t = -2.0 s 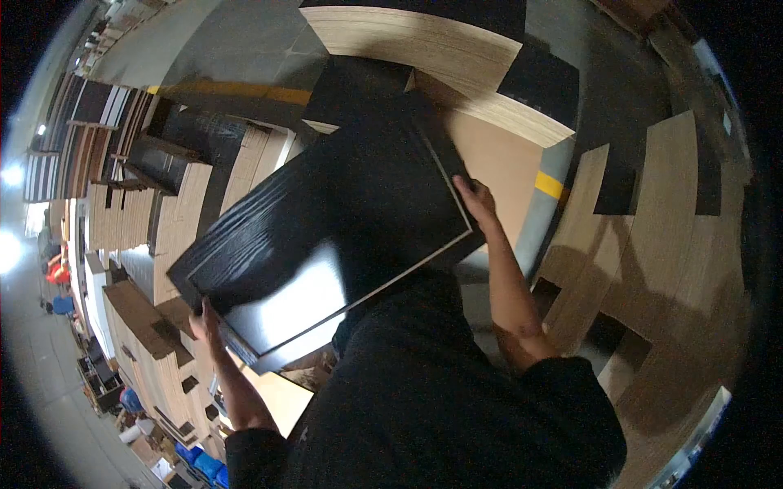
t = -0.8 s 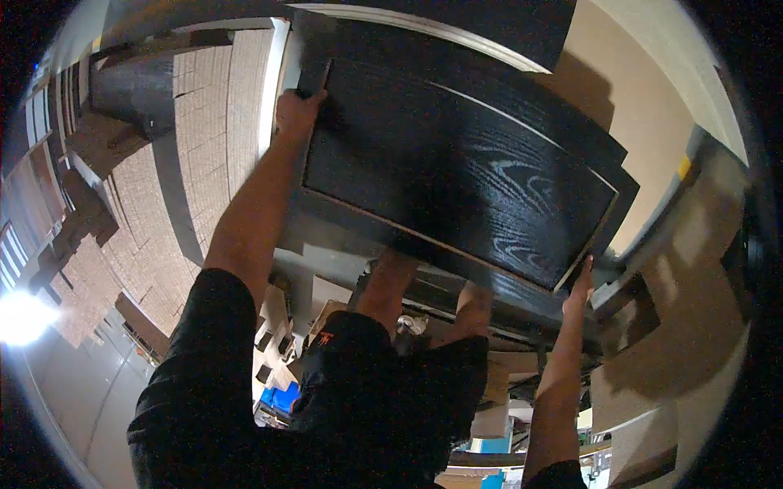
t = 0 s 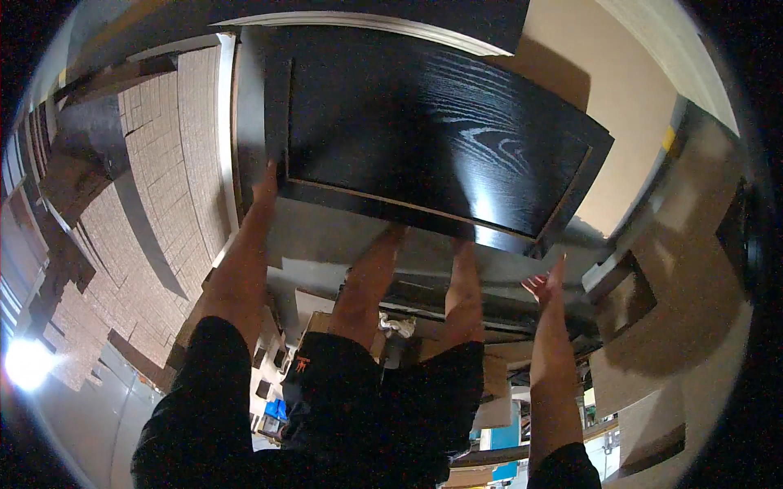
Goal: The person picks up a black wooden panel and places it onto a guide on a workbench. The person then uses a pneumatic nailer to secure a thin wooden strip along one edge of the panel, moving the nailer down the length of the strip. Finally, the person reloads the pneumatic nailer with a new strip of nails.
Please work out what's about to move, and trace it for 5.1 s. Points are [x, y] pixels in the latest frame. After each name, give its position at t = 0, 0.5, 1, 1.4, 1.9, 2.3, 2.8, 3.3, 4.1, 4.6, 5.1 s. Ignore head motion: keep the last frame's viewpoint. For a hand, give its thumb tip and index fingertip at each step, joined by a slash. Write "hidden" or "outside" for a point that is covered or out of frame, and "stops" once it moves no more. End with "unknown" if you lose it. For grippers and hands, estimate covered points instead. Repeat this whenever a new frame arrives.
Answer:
left hand: [283, 157]/[270, 159] [260, 158]/[285, 153] [274, 119]/[271, 123] [276, 119]/[272, 124] [319, 187]/[302, 169] [343, 281]/[338, 279] [386, 191]/[373, 177] [630, 338]/[629, 302] unknown
right hand: [561, 255]/[547, 269] [572, 244]/[543, 247] [563, 212]/[560, 214] [562, 213]/[564, 213] [553, 258]/[563, 256] [519, 374]/[511, 369] [472, 382]/[463, 374] [458, 375]/[445, 371] [530, 459]/[527, 451] outside unknown

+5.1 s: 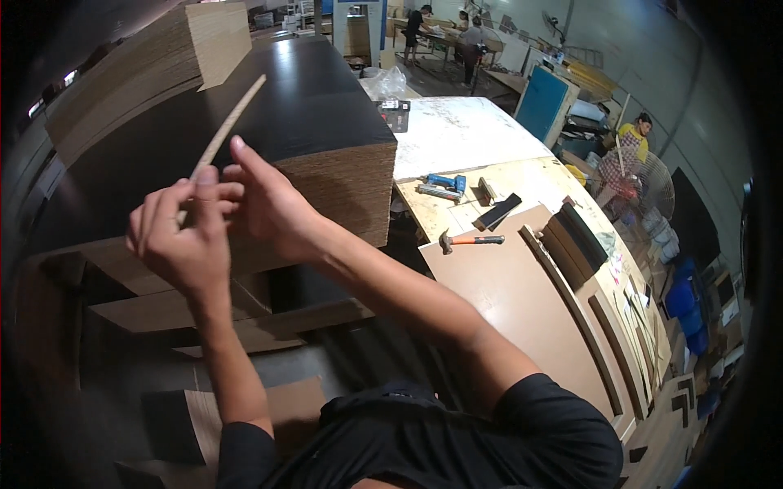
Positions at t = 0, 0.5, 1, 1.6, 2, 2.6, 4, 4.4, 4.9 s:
plain black wood-grain panel: [153, 165] [212, 193] [419, 234] [616, 320] [605, 358] [549, 369] [502, 378] [510, 377] [508, 387]
left hand: [210, 169]/[196, 185] [145, 356]/[81, 361] [72, 320]/[71, 297] [416, 298]/[385, 232] [541, 276]/[544, 271] [494, 308]/[496, 304] [454, 343]/[453, 349] [434, 326]/[427, 331] [404, 286]/[403, 286]
right hand: [240, 136]/[213, 180] [325, 176]/[309, 188] [592, 279]/[602, 269] [636, 422]/[630, 399] [600, 477]/[602, 462] [571, 480]/[569, 467] outside outside outside

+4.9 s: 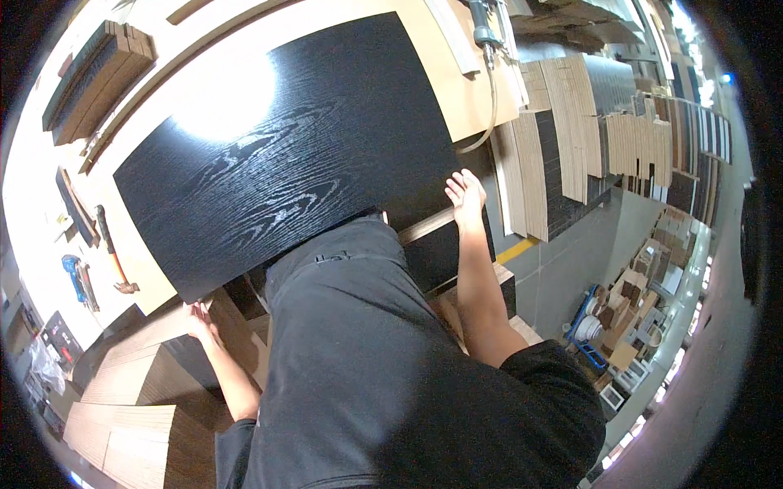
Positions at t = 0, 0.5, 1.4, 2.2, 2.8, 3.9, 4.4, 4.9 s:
plain black wood-grain panel: [288, 153] [280, 152] [376, 164] [272, 98] [278, 122] [274, 127] [275, 128] [258, 130]
left hand: [186, 304]/[186, 299] [188, 304]/[181, 290] [69, 246]/[69, 237] [89, 162]/[94, 166] [136, 190]/[129, 197] [176, 267]/[175, 270] [178, 276]/[173, 270] [186, 276]/[179, 267]
right hand: [467, 176]/[463, 169] [458, 158]/[456, 152] [615, 105]/[580, 110] [435, 20]/[446, 32] [404, 62]/[421, 61] [443, 143]/[451, 143] [458, 154]/[456, 145] [460, 138]/[460, 138]

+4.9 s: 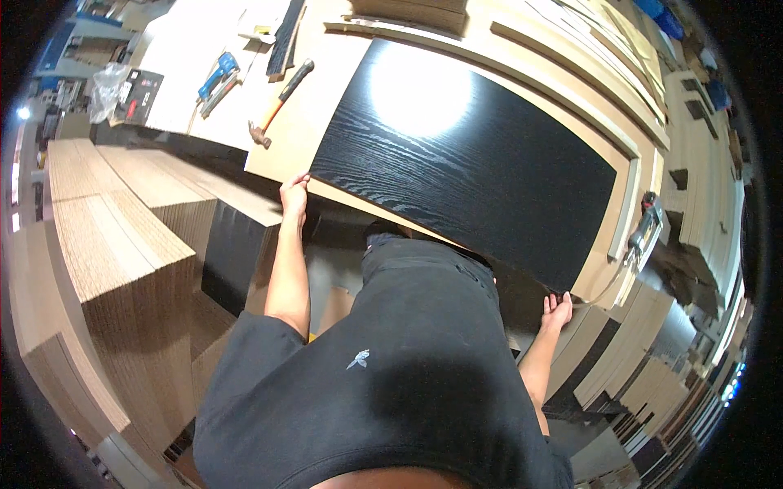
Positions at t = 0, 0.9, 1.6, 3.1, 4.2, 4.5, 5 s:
plain black wood-grain panel: [471, 159] [471, 167] [493, 255] [479, 177] [491, 167] [486, 172] [486, 177]
left hand: [305, 183]/[307, 171] [315, 163]/[307, 168] [199, 107]/[206, 103] [373, 125]/[345, 106] [395, 113]/[367, 101] [404, 127]/[380, 111] [429, 138]/[408, 119]
right hand: [567, 292]/[566, 291] [559, 283]/[558, 288] [672, 330]/[653, 344] [551, 265]/[549, 280] [584, 264]/[582, 270] [609, 159]/[621, 155] [608, 105]/[613, 85]

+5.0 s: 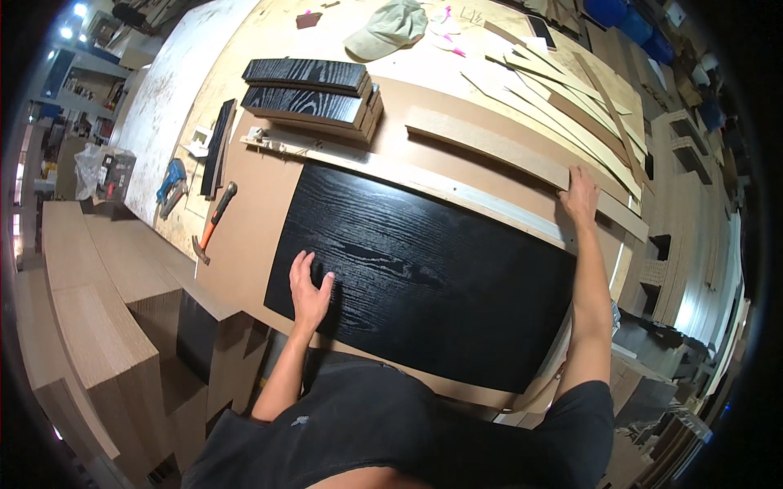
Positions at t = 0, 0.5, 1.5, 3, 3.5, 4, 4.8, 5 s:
long black wooden strip: [536, 165] [469, 264] [447, 217] stops
gray pneumatic nailer: [596, 331] [596, 331] [596, 331] [596, 331] [596, 331] [595, 327] [598, 321] [595, 312]
left hand: [328, 275]/[310, 255] [315, 249]/[293, 233] [308, 180]/[297, 173] [422, 306]/[415, 266] [449, 298]/[445, 258] [508, 272]/[516, 242] stops
right hand: [563, 195]/[572, 168] [508, 299]/[515, 288] [473, 259]/[504, 245] [488, 333]/[525, 332] [502, 336]/[531, 333] [574, 338]/[595, 339] [592, 324]/[592, 316] [588, 313]/[586, 308]

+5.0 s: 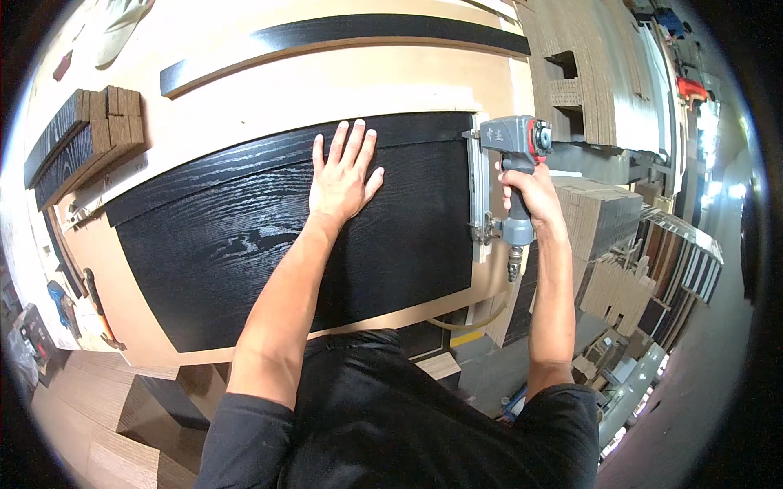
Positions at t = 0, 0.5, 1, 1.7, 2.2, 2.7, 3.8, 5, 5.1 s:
gray pneumatic nailer: [511, 171] [509, 166] [508, 165] [497, 170] [448, 165] [442, 164] [357, 170] [250, 198] [249, 198]
right hand: [503, 176]/[498, 169] [506, 172]/[500, 167] [505, 173]/[499, 166] [494, 178]/[488, 169] [448, 179]/[443, 169] [443, 180]/[439, 170] [362, 192]/[357, 181] [260, 212]/[260, 215] [258, 212]/[258, 215]

